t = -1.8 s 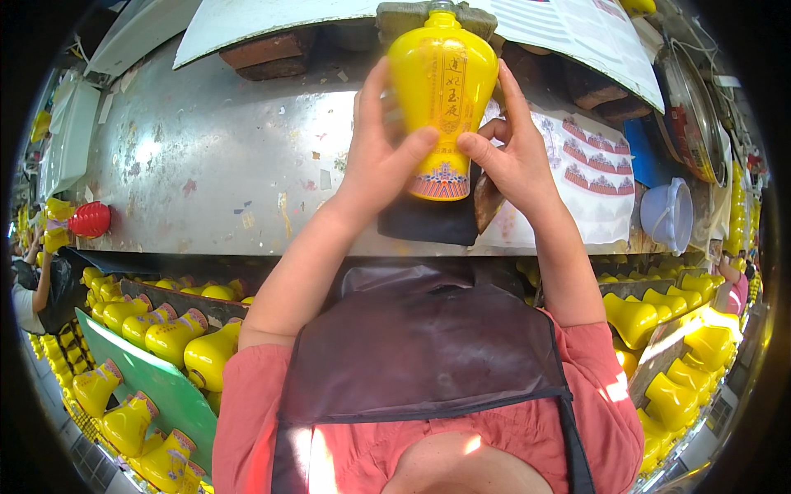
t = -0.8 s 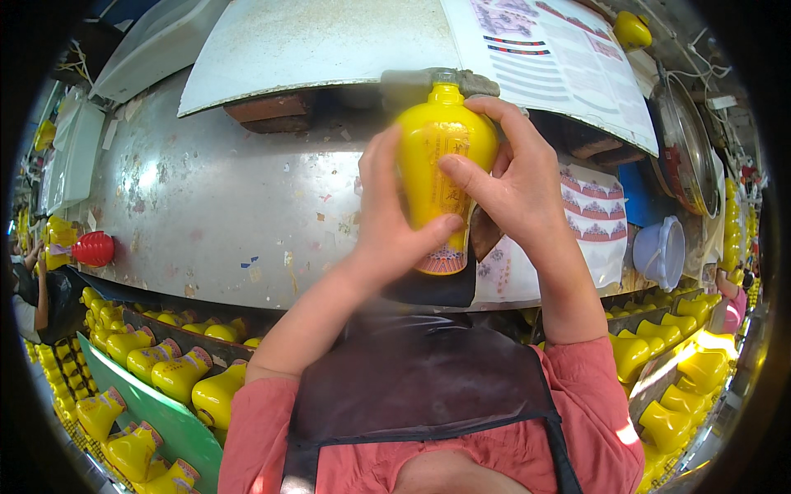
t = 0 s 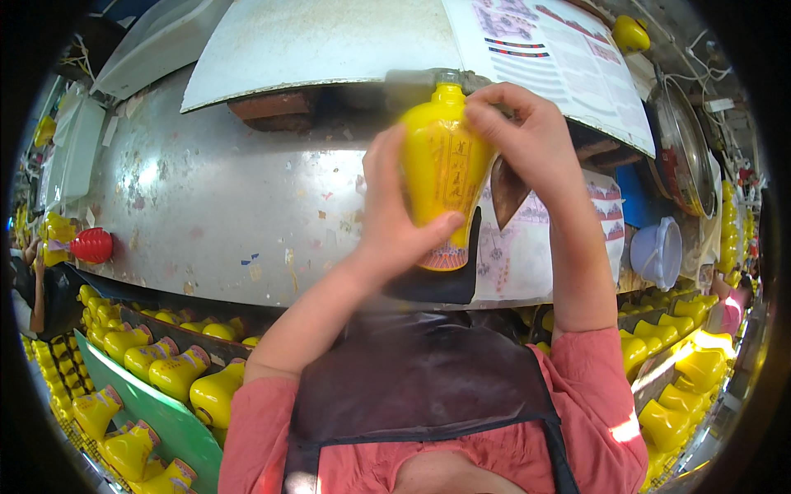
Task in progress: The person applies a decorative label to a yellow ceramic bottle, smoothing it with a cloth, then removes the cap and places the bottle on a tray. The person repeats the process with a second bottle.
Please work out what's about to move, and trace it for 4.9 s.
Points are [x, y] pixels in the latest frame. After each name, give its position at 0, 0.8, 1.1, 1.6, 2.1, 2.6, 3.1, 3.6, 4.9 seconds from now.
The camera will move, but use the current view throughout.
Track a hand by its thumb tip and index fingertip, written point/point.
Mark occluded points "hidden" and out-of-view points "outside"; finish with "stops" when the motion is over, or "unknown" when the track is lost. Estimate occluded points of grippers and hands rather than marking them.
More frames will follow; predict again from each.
brown flat scraper: [506, 191] [448, 257] [496, 260] [494, 257] [486, 199] [483, 234] [488, 226] [502, 227] [501, 233]
left hand: [454, 218]/[398, 132] [416, 199]/[389, 136] [416, 200]/[386, 144] [418, 201]/[389, 141] [424, 205]/[391, 142] [437, 119]/[426, 93] [435, 116]/[435, 106] [437, 110]/[437, 104] [437, 104]/[438, 99]
right hand: [477, 102]/[477, 102] [480, 266]/[470, 257] [483, 200]/[492, 161] [469, 207]/[479, 153] [496, 199]/[497, 179] [473, 167]/[461, 132] [467, 170]/[462, 126] [466, 168]/[466, 113] [465, 166]/[473, 108]

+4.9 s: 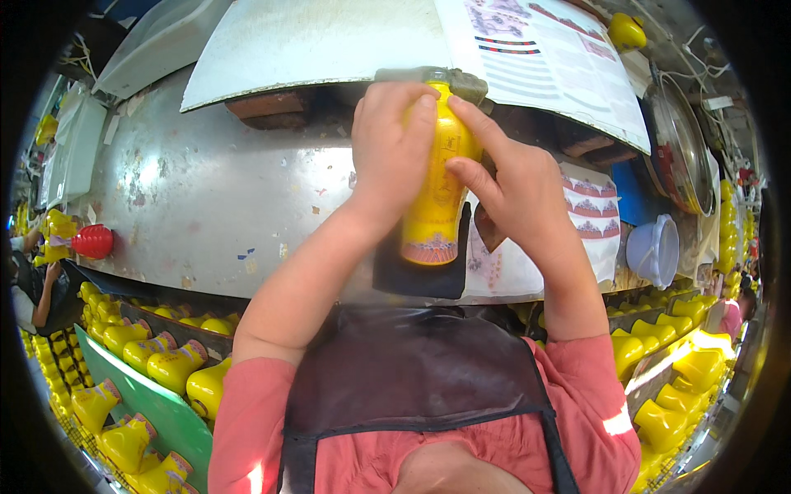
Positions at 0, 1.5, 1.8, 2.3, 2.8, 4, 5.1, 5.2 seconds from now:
brown flat scraper: [489, 227] [498, 214] [511, 210] [522, 134] [487, 108] [441, 86] [477, 171] [496, 158]
left hand: [426, 101]/[427, 97] [431, 123]/[432, 99] [432, 122]/[431, 99] [427, 124]/[430, 98] [431, 131]/[423, 97] [448, 126]/[422, 94] [417, 108]/[422, 91] [410, 107]/[420, 90]
right hand: [452, 161]/[461, 105] [462, 134]/[471, 106] [463, 130]/[465, 107] [537, 96]/[513, 84] [490, 107]/[511, 77] [440, 76]/[437, 52] [481, 201]/[472, 189] [491, 190]/[485, 177]

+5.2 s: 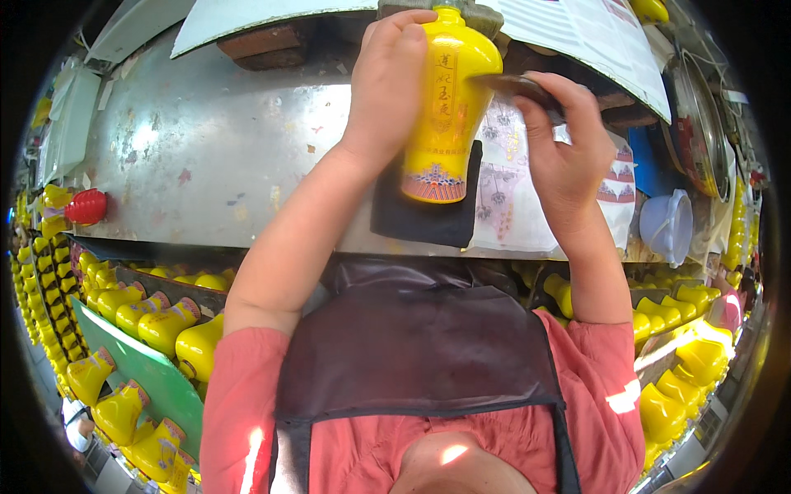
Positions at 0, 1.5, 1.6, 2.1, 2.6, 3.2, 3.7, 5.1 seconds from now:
brown flat scraper: [513, 89] [488, 195] [490, 190] [503, 161] [486, 66] [514, 21] [388, 210] [469, 31]
left hand: [416, 33]/[428, 21] [427, 106]/[381, 43] [428, 105]/[381, 43] [424, 105]/[379, 43] [449, 111]/[390, 36] [434, 32]/[429, 27] [423, 20]/[433, 17] [460, 116]/[408, 27]
right hand: [506, 124]/[500, 107] [461, 134]/[456, 97] [461, 131]/[457, 95] [499, 111]/[484, 97] [493, 60]/[505, 29] [513, 19]/outside [416, 212]/[404, 202] [474, 16]/outside

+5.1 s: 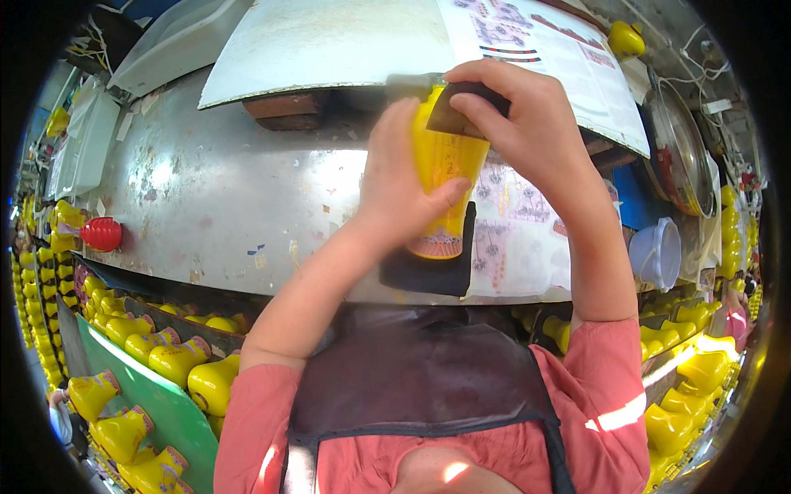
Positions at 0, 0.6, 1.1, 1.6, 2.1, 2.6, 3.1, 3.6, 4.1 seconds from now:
yellow ceramic bottle: [445, 167] [445, 168] [440, 163] [434, 156] [425, 154] [431, 163] [434, 163] stops
brown flat scraper: [462, 109] [458, 93] [444, 234] [414, 234] [439, 193] [539, 284] hidden hidden hidden
lotus flower decal: [491, 253] [491, 253] [491, 253] [491, 253] [491, 253] [491, 253] [509, 253] [522, 274] [527, 284]
left hand: [456, 181]/[412, 102] [451, 136]/[424, 99] [391, 105]/[419, 101] [366, 118]/[412, 111] [368, 115]/[415, 120] [407, 133]/[407, 118] [431, 146]/[407, 111] [434, 145]/[409, 110] [424, 135]/[413, 107]
right hand: [466, 95]/[462, 75] [462, 76]/[459, 65] [463, 244]/[463, 238] [449, 224]/[437, 222] [449, 217]/[450, 204] [541, 240]/[538, 246] [525, 288]/[517, 268] [516, 302]/[511, 272] [519, 303]/[521, 291]

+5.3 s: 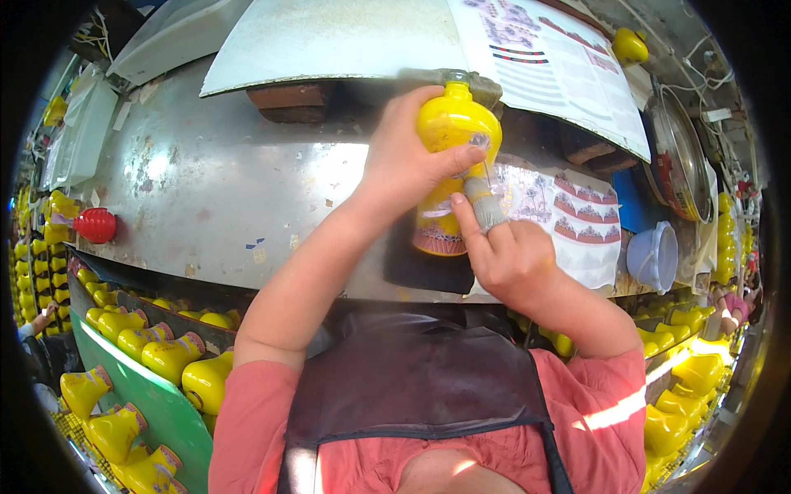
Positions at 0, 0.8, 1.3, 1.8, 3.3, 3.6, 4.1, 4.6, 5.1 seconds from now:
brown flat scraper: hidden [500, 217] [525, 223] [498, 238] [484, 253] [489, 248] [482, 254] stops
lotus flower decal: [460, 173] [456, 159] [460, 161] [454, 156] stops
left hand: [465, 150]/[431, 93] [460, 191]/[426, 93] [446, 188]/[405, 103] [422, 181]/[399, 120] [433, 186]/[398, 122] [416, 180]/[395, 125] [431, 188]/[399, 128] [425, 187]/[399, 129] [423, 188]/[402, 130]
right hand: [478, 233]/[460, 207] [486, 162]/[475, 110] [488, 153]/[487, 106] [474, 182]/[485, 139] [465, 188]/[479, 140] [475, 185]/[480, 147] [466, 187]/[481, 142] stops

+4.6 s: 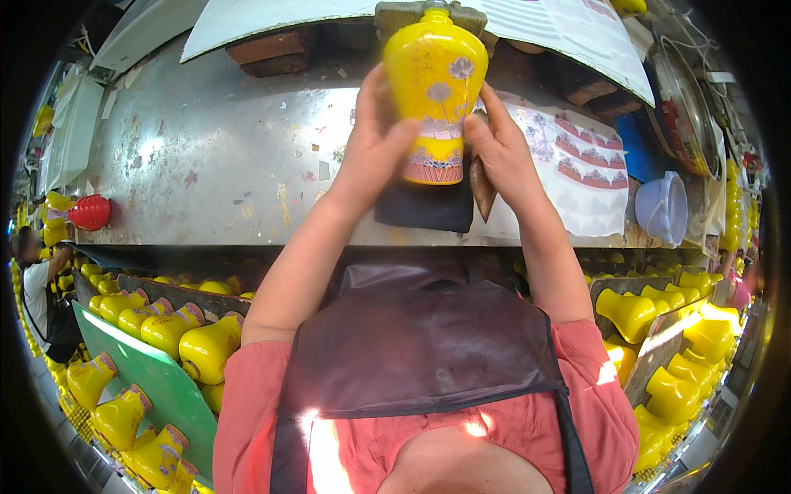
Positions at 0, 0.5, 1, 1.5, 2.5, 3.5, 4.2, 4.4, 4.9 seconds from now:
brown flat scraper: [482, 189] [482, 192] [496, 190] [505, 161] [494, 133] [433, 89] [479, 186] [488, 188] [484, 176]
lotus flower decal: [442, 93] [443, 94] [450, 98] [450, 98] [446, 95] [437, 75] [435, 95] stops
left hand: [414, 122]/[383, 67] [411, 121]/[385, 67] [400, 117]/[386, 65] [430, 118]/[401, 45] [453, 122]/[402, 39] [420, 85]/[390, 35] [436, 115]/[403, 40] [445, 122]/[404, 42] [451, 129]/[403, 42]
right hand: [464, 116]/[473, 78] [461, 119]/[476, 78] [474, 115]/[482, 82] [475, 90]/[487, 48] [466, 85]/[441, 46] [471, 119]/[453, 104] [449, 118]/[477, 65] [456, 117]/[475, 67] [456, 106]/[478, 56]

